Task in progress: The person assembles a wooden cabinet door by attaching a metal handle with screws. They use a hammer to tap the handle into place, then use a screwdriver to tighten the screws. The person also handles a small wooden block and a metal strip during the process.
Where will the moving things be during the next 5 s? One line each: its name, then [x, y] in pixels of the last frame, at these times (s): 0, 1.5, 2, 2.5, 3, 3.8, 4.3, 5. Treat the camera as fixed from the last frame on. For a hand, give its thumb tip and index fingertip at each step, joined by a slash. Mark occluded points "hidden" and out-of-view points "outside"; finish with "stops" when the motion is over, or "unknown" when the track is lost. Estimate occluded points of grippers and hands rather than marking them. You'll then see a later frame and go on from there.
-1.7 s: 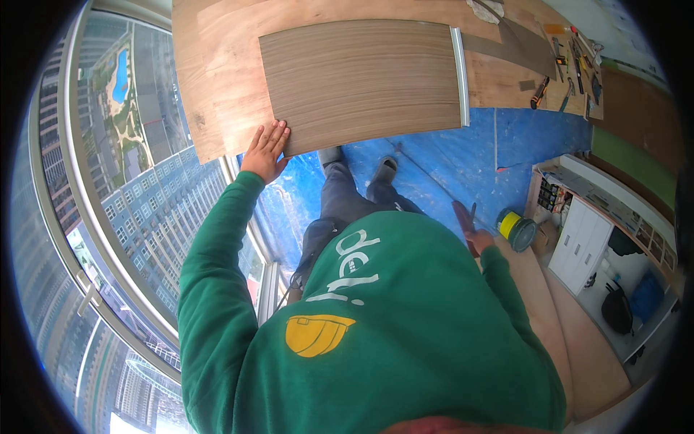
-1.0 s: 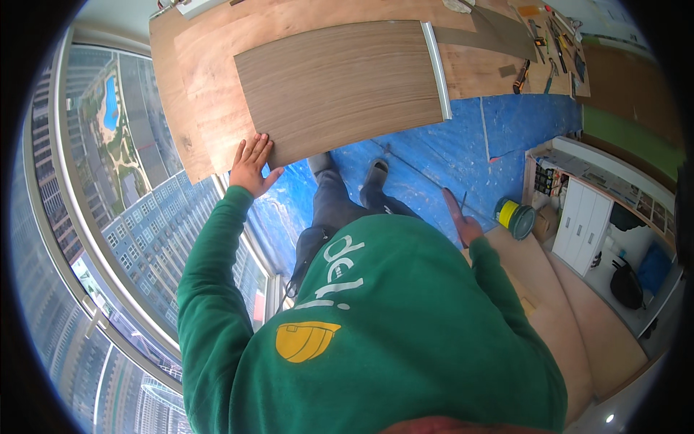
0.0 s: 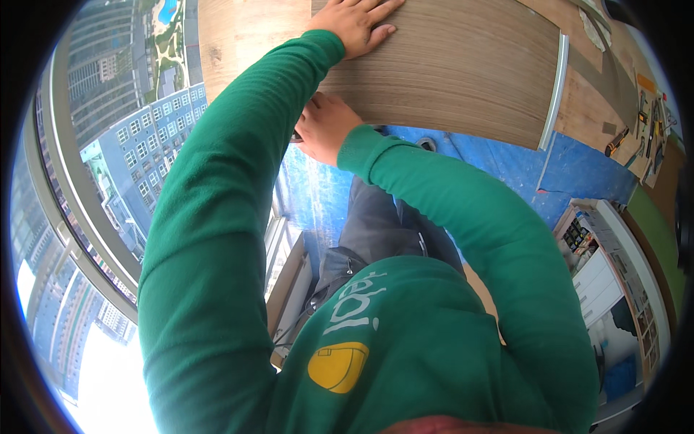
reddish wooden hand plane: [303, 122] [327, 126] [410, 127] [514, 144] [536, 168] [327, 184] [407, 186] [401, 187]
right hand: [302, 138]/[300, 117] [348, 142]/[349, 121] [427, 147]/[435, 126] [521, 163]/[533, 141] [540, 187]/[552, 166] [354, 192]/[343, 165] [413, 207]/[415, 182] [399, 194]/[404, 189]

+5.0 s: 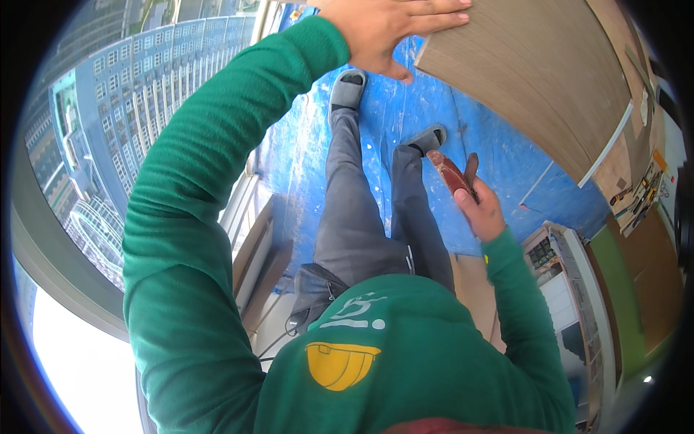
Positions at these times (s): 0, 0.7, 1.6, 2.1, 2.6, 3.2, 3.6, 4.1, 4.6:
wood-grain cabinet door with metal handle: [531, 71] [530, 67] [527, 69] [522, 74] [525, 77] [551, 66] [566, 77] stops
reddish wooden hand plane: [455, 182] [443, 171] [442, 183] [443, 194] [458, 212] [475, 259] [511, 252] [607, 201] [619, 156]
left hand: [403, 70]/[469, 12] [416, 79]/[461, 20] [409, 71]/[451, 22] [411, 72]/[451, 20] [413, 65]/[447, 17] [406, 60]/[422, 2] [387, 81]/[374, 81] [387, 33]/[390, 41] [433, 142]/[414, 133]
right hand: [456, 191]/[453, 183] [444, 186]/[445, 176] [434, 193]/[437, 192] [435, 201]/[438, 200] [450, 215]/[452, 216] [469, 252]/[462, 255] [504, 239]/[497, 240] [589, 190]/[590, 191] [600, 148]/[612, 148]

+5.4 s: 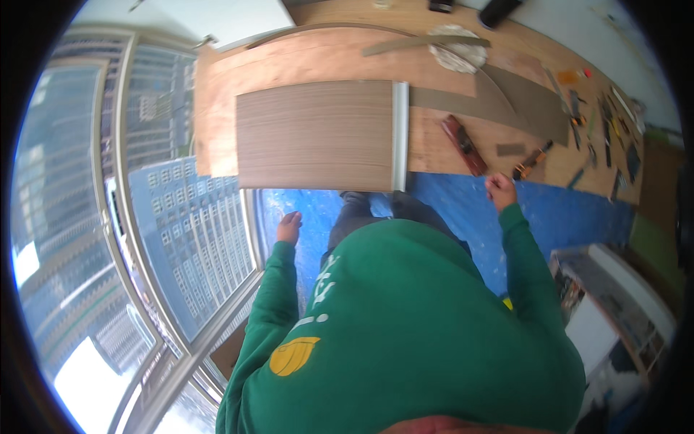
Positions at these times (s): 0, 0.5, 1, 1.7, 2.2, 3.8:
wood-grain cabinet door with metal handle: [322, 136] [322, 136] [322, 136] [325, 134] [318, 141] [307, 155]
left hand: [297, 214]/[297, 212] [288, 219]/[288, 220] [303, 215]/[304, 221] [248, 144]/[242, 145] [252, 133]/[249, 137] [222, 136]/[221, 152]
right hand: [484, 181]/[485, 182] [492, 148]/[488, 152] [483, 234]/[495, 234] [417, 114]/[425, 121] [394, 113]/[423, 122] [404, 99]/[435, 82]

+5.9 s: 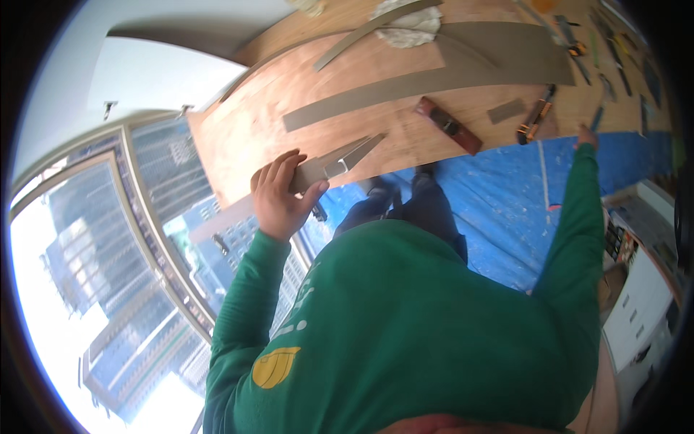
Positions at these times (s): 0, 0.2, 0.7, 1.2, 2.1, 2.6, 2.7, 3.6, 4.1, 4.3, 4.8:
wood-grain cabinet door with metal handle: [298, 182] [299, 179] [303, 169] [274, 193] [255, 201] [258, 200] [257, 200] [239, 207] [244, 206] [243, 206] [266, 181]
claw hammer with teal grip: [601, 106] [603, 101] [603, 106] [600, 122] [165, 322] [198, 297] [197, 294] [183, 289] [184, 286] [180, 288] [173, 287]
left hand: [328, 186]/[303, 157] [327, 186]/[298, 159] [322, 176]/[299, 160] [325, 177]/[301, 163] [315, 177]/[310, 169] [318, 183]/[317, 170] [318, 183]/[316, 169] [269, 220]/[253, 199] [210, 222]/[195, 213] [198, 225]/[186, 223] [211, 214]/[220, 201]
right hand: [577, 119]/[576, 128] [586, 121]/[595, 135] [588, 122]/[590, 131] [577, 124]/[572, 129] [355, 230]/[358, 206] [371, 214]/[380, 198] [371, 211]/[379, 195] [326, 217]/[335, 203] [314, 208]/[322, 208] [290, 210]/[302, 215] [239, 228]/[254, 229]

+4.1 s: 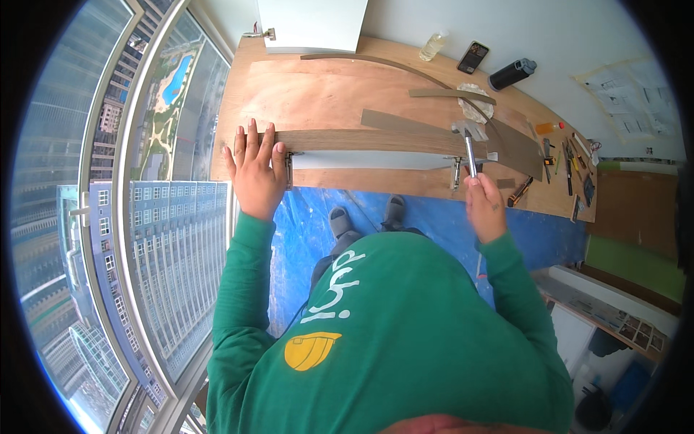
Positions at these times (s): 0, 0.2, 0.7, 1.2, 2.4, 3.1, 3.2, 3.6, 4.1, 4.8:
claw hammer with teal grip: [472, 157] [438, 156] [342, 146] [250, 151] [253, 145] [260, 124] [282, 121] [396, 128] [481, 145] [390, 129]
left hand: [281, 146]/[263, 123] [256, 139]/[220, 131] [237, 148]/[258, 141] [241, 143]/[262, 146] [237, 142]/[261, 139] [237, 141]/[259, 138] [236, 144]/[256, 136] [240, 143]/[253, 138] [240, 145]/[250, 141] [237, 146]/[254, 137]
right hand: [471, 178]/[463, 183] [440, 173]/[437, 184] [346, 168]/[357, 180] [256, 167]/[272, 174] [263, 163]/[273, 161] [276, 159]/[269, 129] [299, 157]/[290, 124] [401, 172]/[402, 136] [480, 175]/[484, 151] [397, 170]/[395, 138]

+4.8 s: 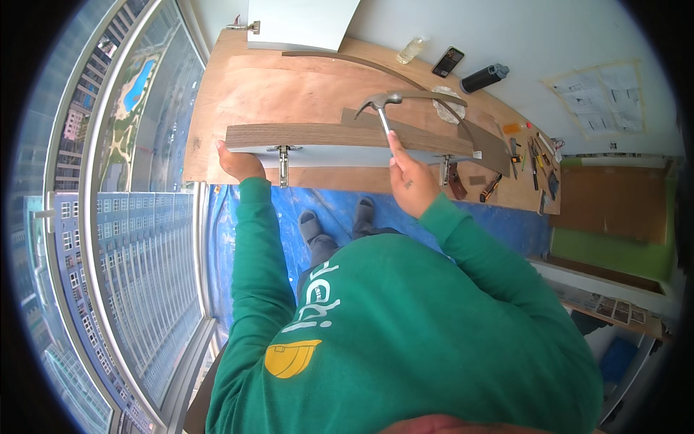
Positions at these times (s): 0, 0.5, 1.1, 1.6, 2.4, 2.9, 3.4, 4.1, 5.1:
wood-grain cabinet door with metal handle: [352, 143] [358, 139] [360, 136] [348, 145] [352, 154] [313, 153] [275, 178] [300, 181] [375, 158]
claw hammer with teal grip: [386, 124] [251, 129] [203, 140] [503, 187] [484, 206] [503, 205] [505, 191] [497, 197] [528, 185]
left hand: [219, 140]/[236, 131] [219, 140]/[243, 132] [224, 130]/[240, 126] [211, 141]/[219, 132] [211, 138]/[206, 136] [197, 126]/[184, 143] [154, 165]/[151, 175] [196, 135]/[176, 153] [306, 124]/[253, 163]
right hand: [393, 163]/[391, 132] [287, 159]/[278, 121] [247, 144]/[247, 112] [487, 183]/[488, 187] [465, 204]/[464, 209] [490, 204]/[487, 205] [486, 195]/[485, 198] [488, 197]/[491, 202] [433, 179]/[425, 159]

